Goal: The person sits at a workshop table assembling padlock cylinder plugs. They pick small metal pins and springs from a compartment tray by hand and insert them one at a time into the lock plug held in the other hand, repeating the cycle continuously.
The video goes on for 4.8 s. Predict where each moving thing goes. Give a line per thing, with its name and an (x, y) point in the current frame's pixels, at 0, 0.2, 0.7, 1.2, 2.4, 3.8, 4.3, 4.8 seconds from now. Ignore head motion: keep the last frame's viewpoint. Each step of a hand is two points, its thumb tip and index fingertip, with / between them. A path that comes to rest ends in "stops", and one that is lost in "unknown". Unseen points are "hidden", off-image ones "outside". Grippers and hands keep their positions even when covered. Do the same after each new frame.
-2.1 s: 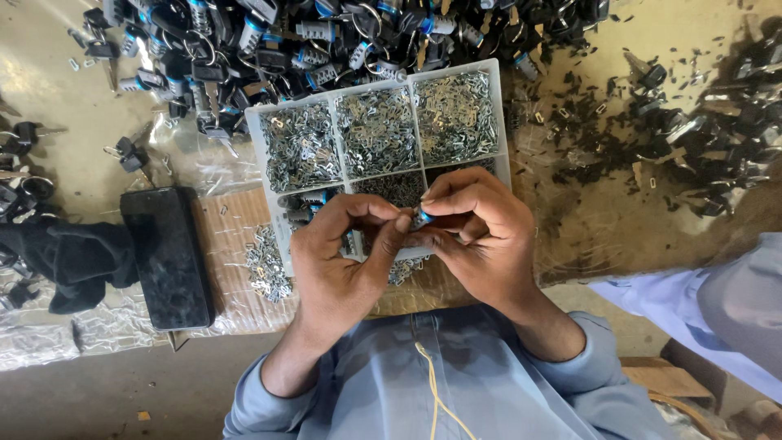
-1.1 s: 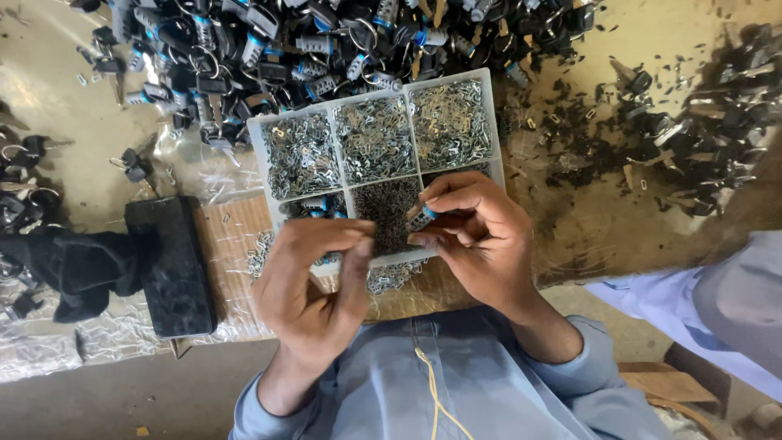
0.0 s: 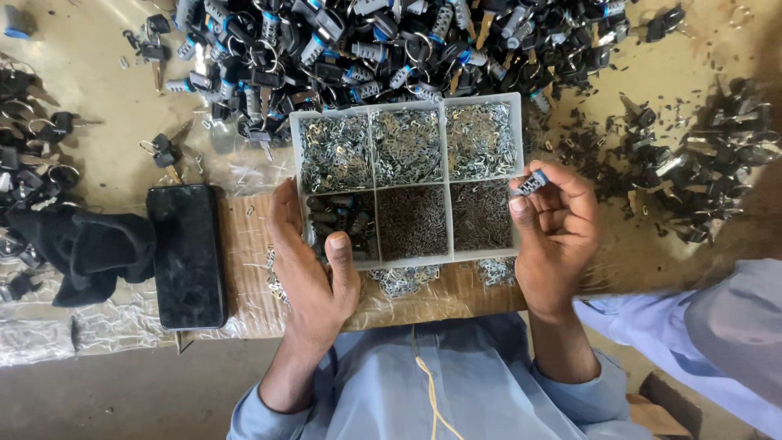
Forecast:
grey lock plug with blue ring: (532, 183) (534, 181) (561, 325) (530, 341) (539, 339) (429, 351) (414, 354) (417, 358)
left hand: (340, 237)/(283, 187) (345, 224)/(273, 176) (582, 196)/(564, 202) (588, 155)/(588, 156) (421, 331)/(424, 317) (396, 375)/(407, 355) (351, 312)/(315, 278) (349, 338)/(346, 333)
right hand: (514, 199)/(542, 171) (517, 199)/(542, 174) (556, 344)/(578, 317) (520, 355)/(543, 332) (535, 356)/(553, 325) (431, 372)/(432, 336) (415, 373)/(413, 338) (420, 375)/(418, 342)

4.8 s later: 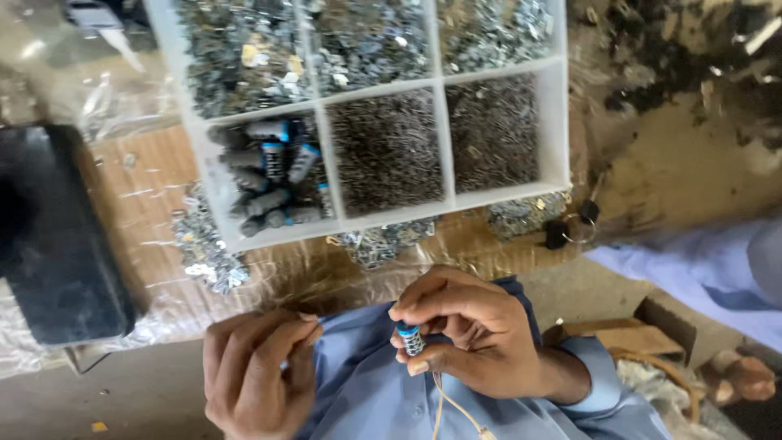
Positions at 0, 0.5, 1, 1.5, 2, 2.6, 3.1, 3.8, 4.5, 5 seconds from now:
grey lock plug with blue ring: (411, 339) (487, 322) (462, 356) (492, 327) (491, 324) (453, 329) (400, 362) (465, 325) (462, 324) (502, 331)
left hand: (319, 320)/(313, 315) (431, 342)/(436, 334) (445, 352)/(462, 329) (434, 306)/(445, 280) (430, 312)/(436, 289) (446, 337)/(436, 327) (400, 369)/(382, 340) (394, 315)/(397, 299) (453, 338)/(450, 331) (464, 309)/(460, 265)
right hand: (416, 358)/(410, 318) (482, 344)/(492, 298) (460, 377)/(455, 338) (487, 347)/(498, 304) (486, 349)/(496, 301) (453, 357)/(456, 308) (413, 384)/(408, 349) (463, 349)/(471, 303) (459, 353)/(465, 308) (500, 349)/(501, 308)

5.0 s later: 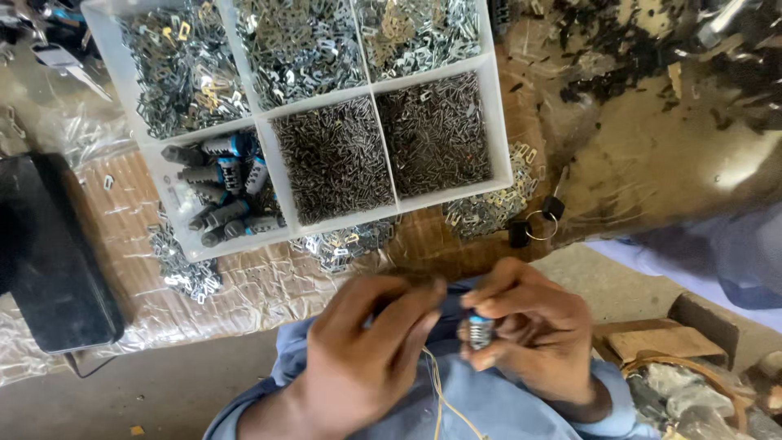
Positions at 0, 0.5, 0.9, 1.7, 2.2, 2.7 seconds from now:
grey lock plug with blue ring: (480, 331) (493, 338) (502, 339) (458, 320) (441, 333) (436, 358)
left hand: (436, 309)/(427, 266) (446, 271)/(413, 221) (450, 276)/(417, 227) (442, 345)/(440, 338) (429, 348)/(428, 340) (418, 370)/(423, 356)
right hand: (478, 349)/(478, 307) (487, 360)/(499, 319) (497, 364)/(508, 323) (462, 351)/(462, 300) (447, 354)/(441, 311) (437, 385)/(428, 338)

